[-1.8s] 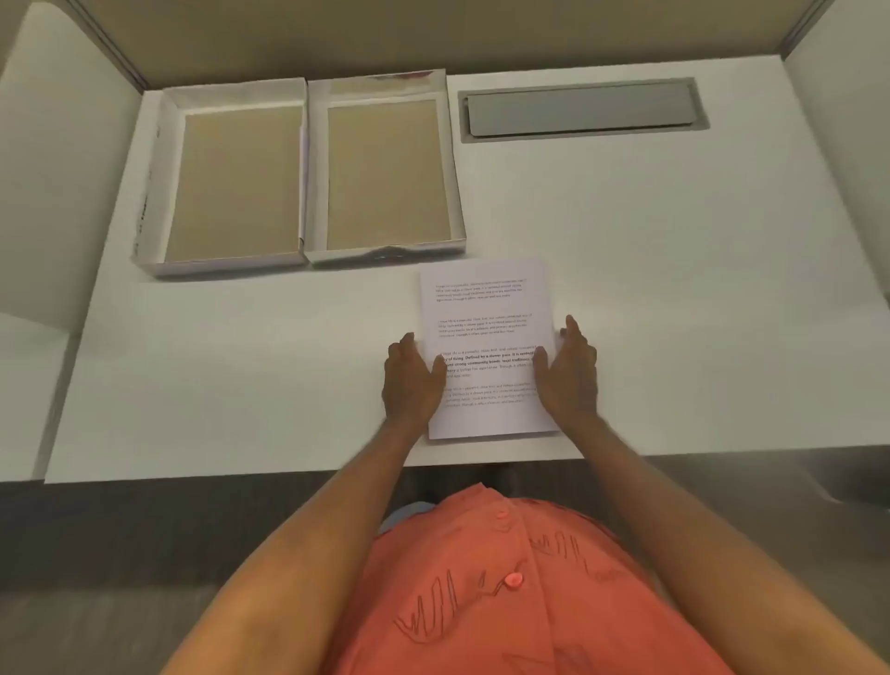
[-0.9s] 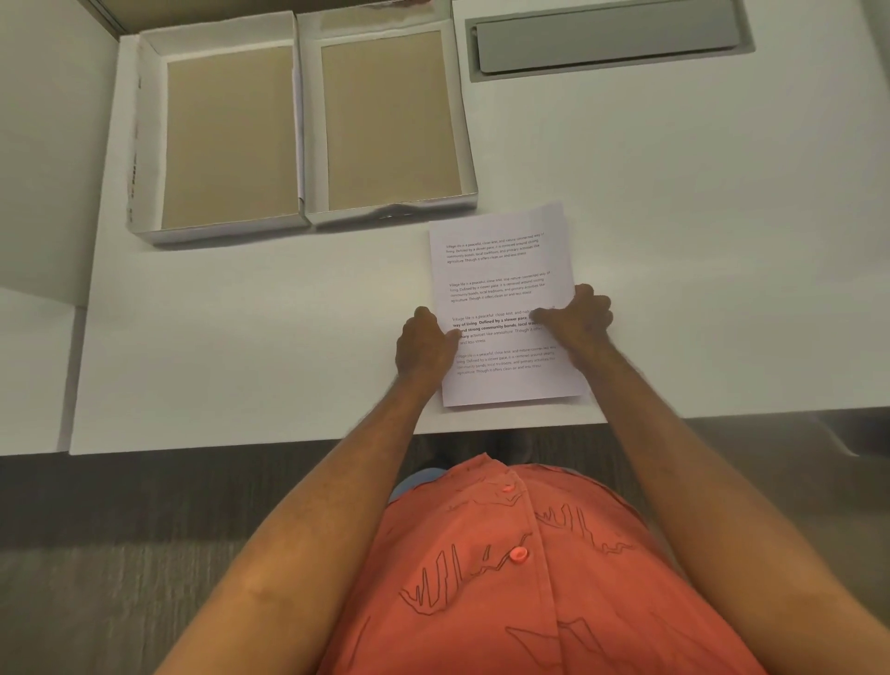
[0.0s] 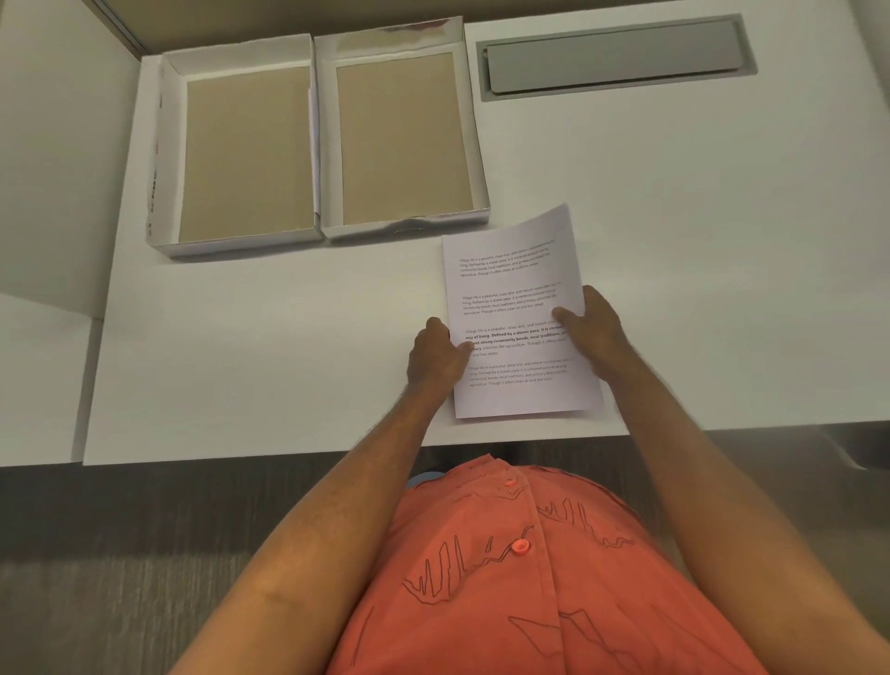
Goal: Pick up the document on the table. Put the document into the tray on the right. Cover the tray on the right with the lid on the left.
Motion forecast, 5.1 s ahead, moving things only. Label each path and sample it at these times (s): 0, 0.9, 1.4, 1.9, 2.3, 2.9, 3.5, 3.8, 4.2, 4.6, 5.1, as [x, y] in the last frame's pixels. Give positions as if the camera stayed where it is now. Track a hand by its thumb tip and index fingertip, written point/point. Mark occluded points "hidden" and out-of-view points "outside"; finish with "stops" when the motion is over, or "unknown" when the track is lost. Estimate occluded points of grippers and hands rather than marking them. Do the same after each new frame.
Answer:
stack of printed paper: [520, 317] [500, 272] [498, 274] [425, 139] [382, 75] [391, 125] [388, 123] stops
white cardboard box lid: [239, 150] [239, 150] [239, 150] [239, 150] [239, 150] [239, 150] [239, 150] [239, 150] [239, 150] [249, 161] [205, 106]
left hand: [468, 344]/[447, 340] [437, 274]/[436, 244] [443, 299]/[447, 274] [363, 179]/[358, 156] [337, 109]/[336, 104] [354, 151]/[342, 134] [355, 161]/[336, 122] [346, 162]/[339, 122] [207, 196]/[189, 177] [157, 225]/[154, 231] [84, 150]/[106, 141]
right hand: [559, 311]/[563, 302] [554, 287]/[560, 240] [553, 287]/[550, 253] [483, 152]/[489, 126] [444, 82]/[451, 57] [445, 132]/[451, 115] [438, 143]/[446, 115] [406, 153]/[423, 110] [328, 158]/[355, 121] [301, 216]/[307, 190] [310, 210]/[314, 187]

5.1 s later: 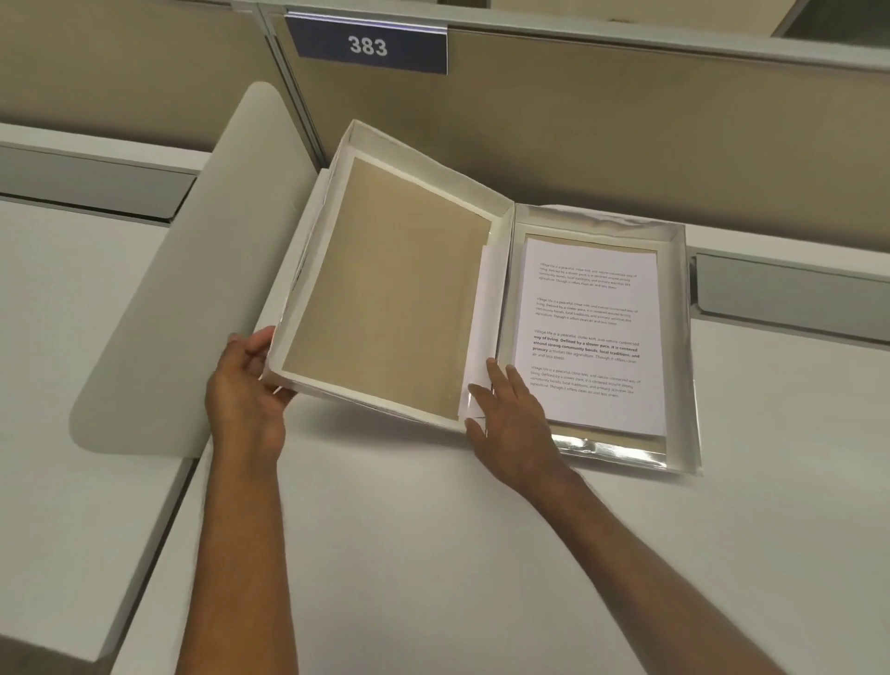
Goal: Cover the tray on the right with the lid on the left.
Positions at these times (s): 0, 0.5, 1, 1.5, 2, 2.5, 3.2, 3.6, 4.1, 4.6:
white cardboard box lid: [392, 283] [523, 278] [578, 317] [584, 324] stops
left hand: [265, 332]/[290, 323] [479, 366]/[455, 350] [488, 372]/[478, 355] [493, 385]/[484, 356] [492, 397]/[482, 367] [492, 398]/[479, 368] [489, 407]/[488, 377] [488, 405]/[479, 377] stops
right hand: [479, 422]/[482, 387] [629, 328]/[600, 324] [699, 389]/[688, 374] [701, 420]/[689, 404] [703, 421]/[687, 418] [698, 422]/[684, 417] [694, 426]/[688, 421] [699, 426]/[688, 420] [701, 422]/[684, 428] [702, 433]/[689, 443]

